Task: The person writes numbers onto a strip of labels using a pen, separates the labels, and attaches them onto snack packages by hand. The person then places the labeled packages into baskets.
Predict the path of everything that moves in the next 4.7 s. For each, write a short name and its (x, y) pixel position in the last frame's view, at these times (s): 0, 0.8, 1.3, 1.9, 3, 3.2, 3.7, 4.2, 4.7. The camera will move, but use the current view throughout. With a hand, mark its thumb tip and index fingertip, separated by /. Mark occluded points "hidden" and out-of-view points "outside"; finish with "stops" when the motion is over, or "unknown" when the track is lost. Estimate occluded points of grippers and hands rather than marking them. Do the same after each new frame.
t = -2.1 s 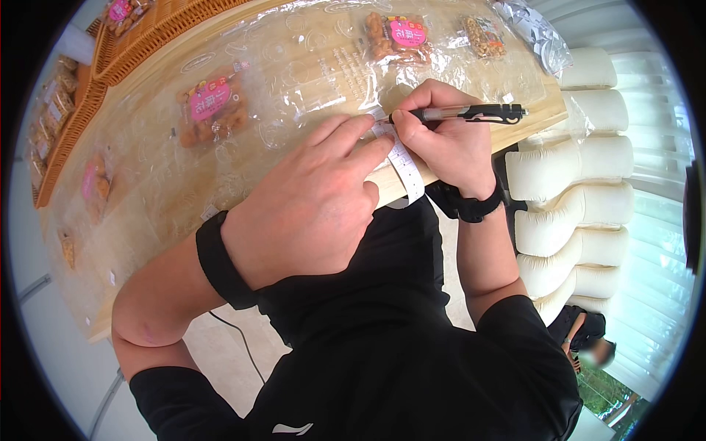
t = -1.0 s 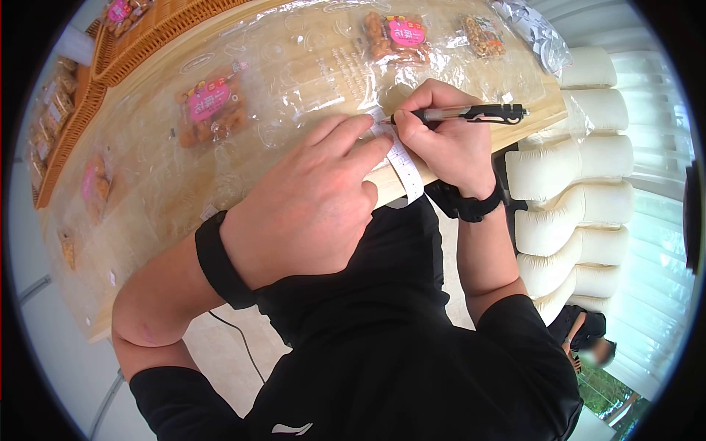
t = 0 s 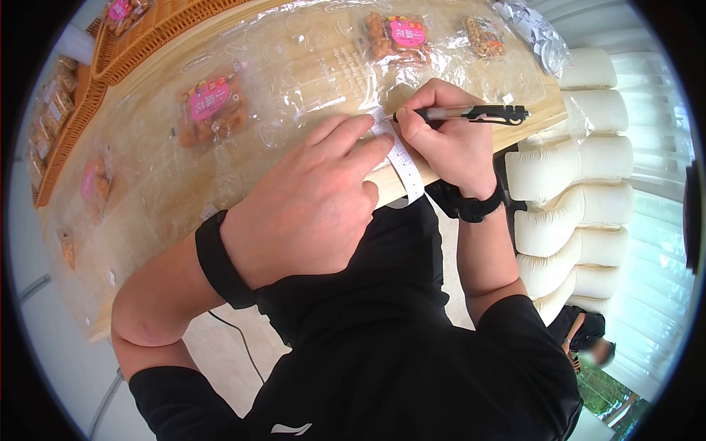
black pen: (460, 112) (498, 153) (424, 9) (296, 6) outside stops
white label strip: (405, 168) (411, 175) (407, 183) (410, 181) (412, 165) (408, 162) (416, 154) (415, 155) (444, 144)
left hand: (358, 213)/(351, 196) (370, 209)/(362, 195) (364, 212)/(360, 196) (368, 213)/(361, 194) (369, 208)/(369, 192) (371, 203)/(373, 189) (396, 149)/(390, 140) (386, 228)/(373, 226) (395, 230)/(380, 223)
right hand: (403, 115)/(407, 117) (495, 118)/(494, 105) (416, 1)/outside (270, 6)/(339, 6) (408, 189)/(436, 177) (403, 189)/(430, 176) (425, 183)/(429, 178) (429, 178)/(426, 166) (452, 139)/(440, 145)

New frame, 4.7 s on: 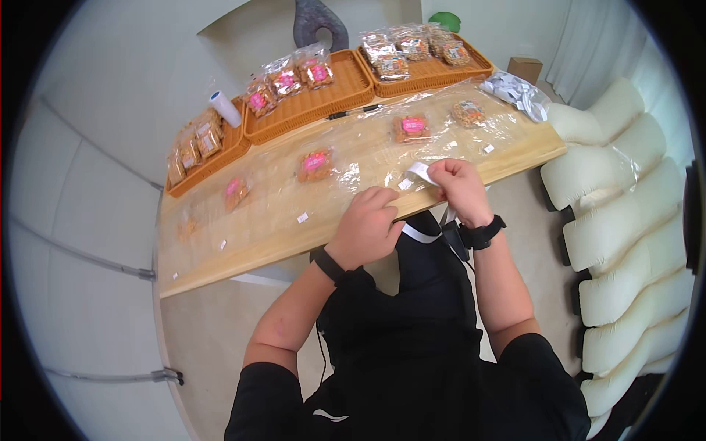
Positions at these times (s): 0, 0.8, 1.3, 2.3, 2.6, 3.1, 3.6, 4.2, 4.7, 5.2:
white label strip: (426, 176) (413, 235) (339, 221) (341, 227) (347, 219) (339, 218) (342, 226) (350, 222) stops
left hand: (399, 224)/(391, 220) (417, 293)/(415, 282) (365, 247)/(388, 246) (375, 266)/(379, 261) (372, 246)/(376, 240) (370, 251)/(370, 244) (381, 262)/(379, 254) (381, 262)/(381, 260) (381, 262)/(382, 258) (381, 263)/(384, 254)
right hand: (428, 171)/(426, 178) (400, 202)/(400, 198) (393, 232)/(387, 217) (389, 280)/(388, 274) (407, 272)/(401, 268) (400, 264)/(399, 254) (395, 264)/(398, 254) (391, 268)/(389, 262) (391, 273)/(390, 266) (391, 273)/(394, 266)

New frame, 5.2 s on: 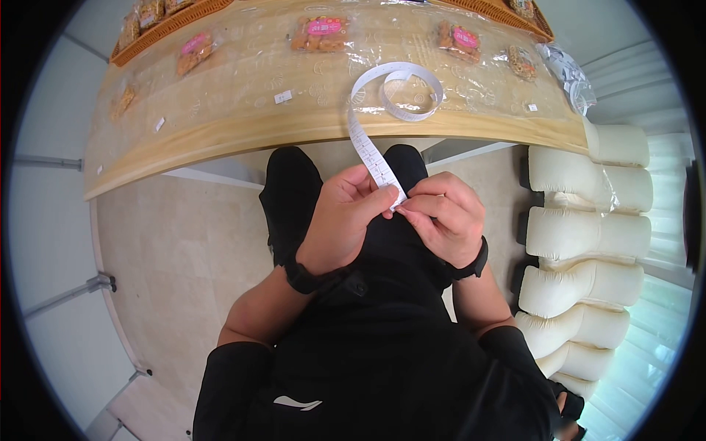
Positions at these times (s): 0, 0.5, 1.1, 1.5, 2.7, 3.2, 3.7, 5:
white label strip: (355, 123) (351, 112) (359, 113) (358, 111) (359, 104) (361, 104) (364, 104) (358, 138)
small white label: (399, 205) (525, 139) (530, 109) (529, 107) (536, 109) (535, 111) (532, 109) (545, 112)
right hand: (400, 211)/(411, 203) (516, 145)/(526, 145) (534, 106)/(532, 106) (532, 102)/(527, 103) (538, 105)/(536, 106) (536, 106)/(536, 110) (533, 109)/(539, 110) (404, 215)/(405, 204)

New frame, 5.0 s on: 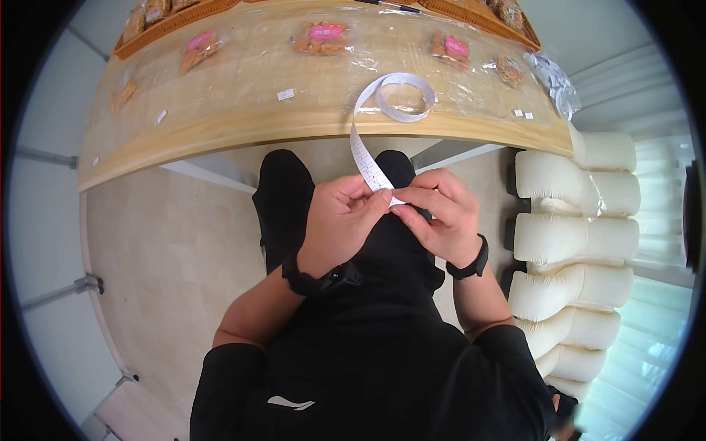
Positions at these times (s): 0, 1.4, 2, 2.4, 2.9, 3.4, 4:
white label strip: (356, 135) (353, 132) (355, 132) (372, 132) (359, 137) (354, 174) (200, 334)
small white label: (397, 201) (451, 101) stops
small white label: hidden hidden hidden hidden (394, 195) (436, 158) (321, 89)
left hand: (386, 193)/(391, 195) (382, 195)/(384, 199) (385, 191)/(393, 189) (391, 187)/(396, 188) (383, 190)/(389, 192) (362, 233)/(364, 232) (214, 397)/(163, 359)
right hand: (399, 208)/(401, 196) (454, 102)/(458, 99) (407, 198)/(410, 182) (405, 201)/(403, 187) (401, 206)/(402, 196) (435, 157)/(442, 152) (331, 88)/(340, 90)

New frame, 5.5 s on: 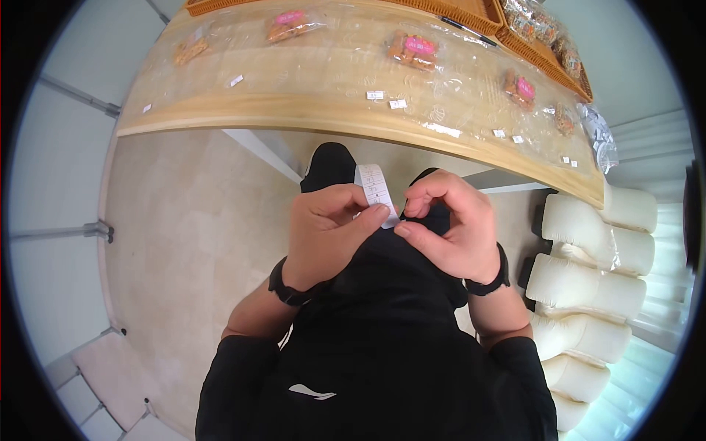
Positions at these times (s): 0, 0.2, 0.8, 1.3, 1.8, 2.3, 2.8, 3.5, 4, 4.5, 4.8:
white label strip: (375, 190) (387, 191) (374, 183) (328, 179) (299, 189) (295, 190) (283, 195) (278, 182) (247, 187) (242, 202) (239, 211)
small white label: hidden hidden (384, 206) (323, 170) (241, 83) (251, 85) (257, 81) stops
small white label: hidden hidden hidden hidden hidden hidden hidden (264, 205) (209, 201) (150, 102) (154, 106)
left hand: (374, 212)/(383, 206) (387, 211)/(397, 209) (377, 197)/(383, 205) (319, 183)/(330, 185) (293, 197)/(303, 199) (286, 202)/(294, 196) (275, 201)/(278, 194) (272, 193)/(283, 190) (235, 190)/(241, 193) (229, 209)/(241, 213) (230, 216)/(236, 219)
right hand: (396, 227)/(406, 202) (402, 219)/(408, 201) (391, 213)/(391, 201) (341, 164)/(338, 161) (242, 76)/(257, 74) (258, 85)/(273, 81) (256, 145)/(259, 139) (286, 200)/(272, 193) (235, 196)/(229, 192) (153, 98)/(166, 90) (158, 104)/(175, 93)

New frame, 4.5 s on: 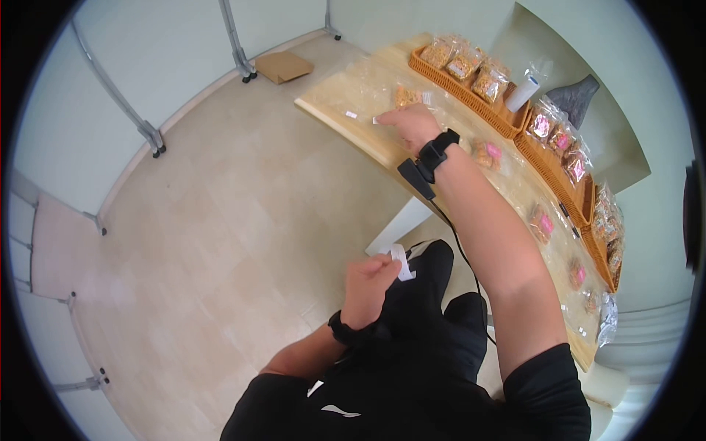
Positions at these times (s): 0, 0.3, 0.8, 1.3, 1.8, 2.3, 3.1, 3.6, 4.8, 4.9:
white label strip: (400, 261) (389, 266) (380, 264) (406, 284) (547, 251) (555, 187) (568, 213) stops
left hand: (396, 262)/(401, 270) (386, 266)/(390, 271) (380, 266)/(387, 271) (412, 293)/(421, 301) (563, 237)/(556, 249) (544, 167)/(542, 167) (580, 219)/(578, 203) (583, 325)/(586, 326) (575, 327)/(582, 325) (574, 327)/(582, 325)
right hand: (374, 117)/(382, 119) (362, 120)/(377, 124) (382, 119)/(381, 121) (434, 300)/(414, 259) (569, 304)/(572, 291) (592, 245)/(591, 241) (597, 335)/(595, 334) (585, 334)/(587, 332) (578, 332)/(580, 331) (578, 332)/(580, 331)

